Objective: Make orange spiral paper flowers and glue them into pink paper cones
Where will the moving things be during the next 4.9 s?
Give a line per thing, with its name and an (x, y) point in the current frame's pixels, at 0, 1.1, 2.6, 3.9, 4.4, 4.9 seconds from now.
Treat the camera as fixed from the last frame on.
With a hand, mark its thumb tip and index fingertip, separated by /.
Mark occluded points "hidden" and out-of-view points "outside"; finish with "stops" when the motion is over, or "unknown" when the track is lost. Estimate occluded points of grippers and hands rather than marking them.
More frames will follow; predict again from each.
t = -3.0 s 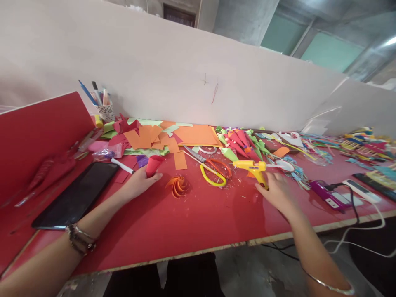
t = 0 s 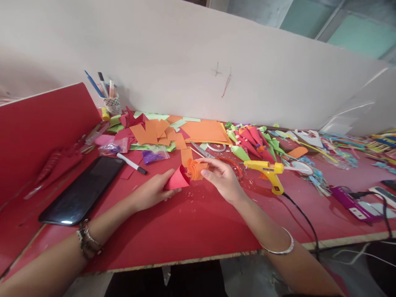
pink paper cone: (177, 180) (176, 180) (176, 182) (176, 186) (173, 186) (169, 192)
orange spiral paper flower: (196, 170) (192, 174) (191, 178) (189, 183) (182, 180) (176, 188)
left hand: (182, 189)/(180, 184) (180, 188)/(182, 180) (183, 192)/(181, 180) (181, 194)/(174, 189) (182, 193)/(181, 188) (181, 198)/(185, 186)
right hand: (201, 171)/(197, 161) (195, 176)/(192, 166) (193, 181)/(188, 174) (187, 189)/(183, 185) (186, 200)/(186, 163) (181, 201)/(178, 177)

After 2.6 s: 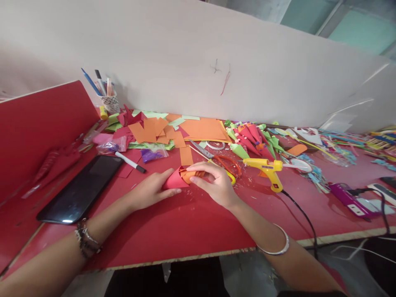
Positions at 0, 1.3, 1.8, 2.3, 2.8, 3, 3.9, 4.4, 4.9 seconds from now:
pink paper cone: (175, 181) (175, 185) (172, 185) (168, 190) (171, 195) (171, 195) (184, 193) (179, 193) (179, 204)
orange spiral paper flower: (190, 176) (188, 181) (181, 178) (175, 186) (179, 195) (180, 195) (191, 181) (179, 177) (180, 186)
left hand: (182, 190)/(180, 179) (179, 192)/(172, 188) (181, 191)/(180, 186) (180, 196)/(183, 184) (183, 201)/(184, 185) (181, 197)/(184, 188) (184, 211)/(181, 212) (182, 204)/(187, 206) (179, 216)/(189, 218)
right hand: (191, 179)/(187, 172) (186, 187)/(182, 183) (184, 198)/(185, 161) (180, 199)/(176, 175) (178, 207)/(173, 183) (179, 206)/(174, 185) (201, 174)/(189, 171) (200, 175)/(194, 154) (185, 202)/(177, 185)

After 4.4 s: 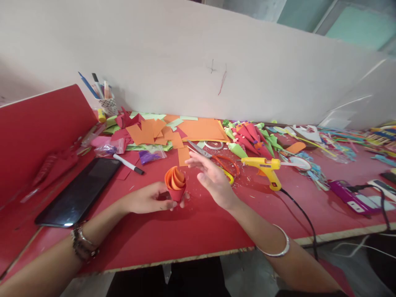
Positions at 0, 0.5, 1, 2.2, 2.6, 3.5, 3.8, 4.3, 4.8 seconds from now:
pink paper cone: (176, 194) (176, 205) (175, 214) (173, 201) (169, 196) (170, 183) (173, 177) stops
orange spiral paper flower: (176, 178) (176, 187) (179, 197) (179, 188) (174, 187) (175, 184) (175, 184) (177, 185) (181, 179)
left hand: (179, 205)/(185, 206) (176, 217)/(187, 218) (167, 220)/(174, 229) (184, 208)/(188, 203) (181, 199)/(183, 196) (180, 192)/(178, 195) (180, 191)/(179, 194) (179, 190)/(179, 189) (179, 189)/(179, 180)
right hand: (197, 175)/(190, 155) (181, 203)/(174, 186) (186, 223)/(166, 196) (176, 208)/(176, 190) (180, 199)/(182, 172) (188, 193)/(184, 189) (185, 195)/(182, 192) (189, 192)/(188, 190) (193, 184)/(193, 183)

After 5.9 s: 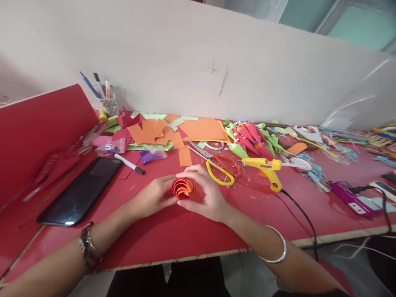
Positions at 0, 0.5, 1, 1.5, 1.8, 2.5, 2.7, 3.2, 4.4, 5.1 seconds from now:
pink paper cone: (176, 186) (182, 183) (186, 173) (184, 179) (181, 177) (178, 181) stops
orange spiral paper flower: (184, 189) (178, 168) (174, 163) (172, 171) (167, 177) (168, 186) stops
small plastic bag of purple clay: (152, 155) (152, 155) (152, 155) (152, 155) (152, 155) (152, 155) (158, 154) (165, 157) (169, 162) (165, 166)
left hand: (182, 198)/(186, 191) (184, 195)/(185, 196) (165, 168)/(167, 163) (165, 169)/(165, 168) (155, 164)/(158, 162) (152, 163)/(149, 152) (158, 161)/(157, 153) (166, 168)/(167, 157) (165, 157)/(173, 147) (162, 152)/(171, 151)
right hand: (178, 203)/(177, 177) (180, 186)/(177, 180) (184, 178)/(181, 171) (182, 190)/(180, 170) (184, 186)/(181, 173) (191, 180)/(188, 176) (193, 168)/(188, 165) (181, 163)/(175, 153) (171, 174)/(163, 161) (167, 181)/(166, 176)

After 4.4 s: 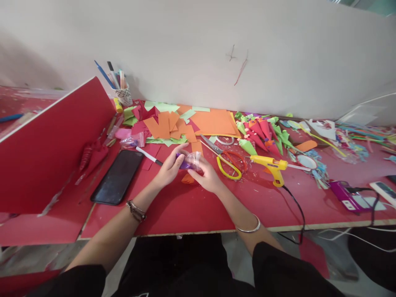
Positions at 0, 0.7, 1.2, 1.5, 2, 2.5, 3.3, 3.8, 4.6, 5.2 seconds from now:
small plastic bag of purple clay: (189, 161) (187, 166) (185, 161) (185, 162) (187, 167) (172, 153) stops
small piece of purple clay: hidden hidden hidden hidden hidden (202, 155) (188, 167) (191, 181) hidden hidden
left hand: (185, 156)/(191, 146) (182, 152)/(189, 150) (179, 151)/(185, 151) (177, 150)/(184, 149) (182, 153)/(187, 153) (163, 146)/(167, 145) (194, 167)/(189, 172) (189, 179)/(185, 191) (171, 167)/(173, 157) (179, 170)/(185, 157)
right hand: (189, 170)/(183, 159) (188, 177)/(186, 173) (189, 170)/(187, 164) (200, 159)/(189, 161) (189, 171)/(192, 165) (208, 153)/(206, 155) (193, 171)/(186, 167) (189, 184)/(183, 183) (206, 172)/(203, 172) (168, 196)/(173, 166)

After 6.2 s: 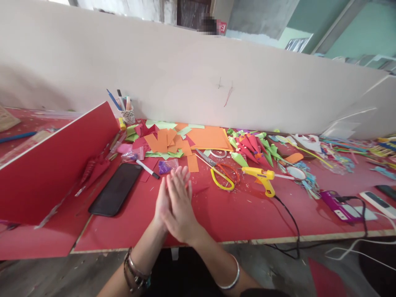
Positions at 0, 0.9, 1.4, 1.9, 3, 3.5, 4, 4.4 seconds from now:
left hand: (171, 184)/(181, 169) (164, 189)/(162, 178) (159, 181)/(169, 168) (182, 194)/(189, 181) (189, 197)/(191, 200) (178, 194)/(179, 200) (192, 188)/(196, 186) (194, 196)/(198, 196)
right hand: (159, 206)/(169, 174) (155, 219)/(155, 185) (151, 225)/(154, 188) (180, 186)/(175, 180) (201, 167)/(202, 173) (203, 168)/(198, 171) (194, 190)/(195, 181) (195, 199)/(193, 187)

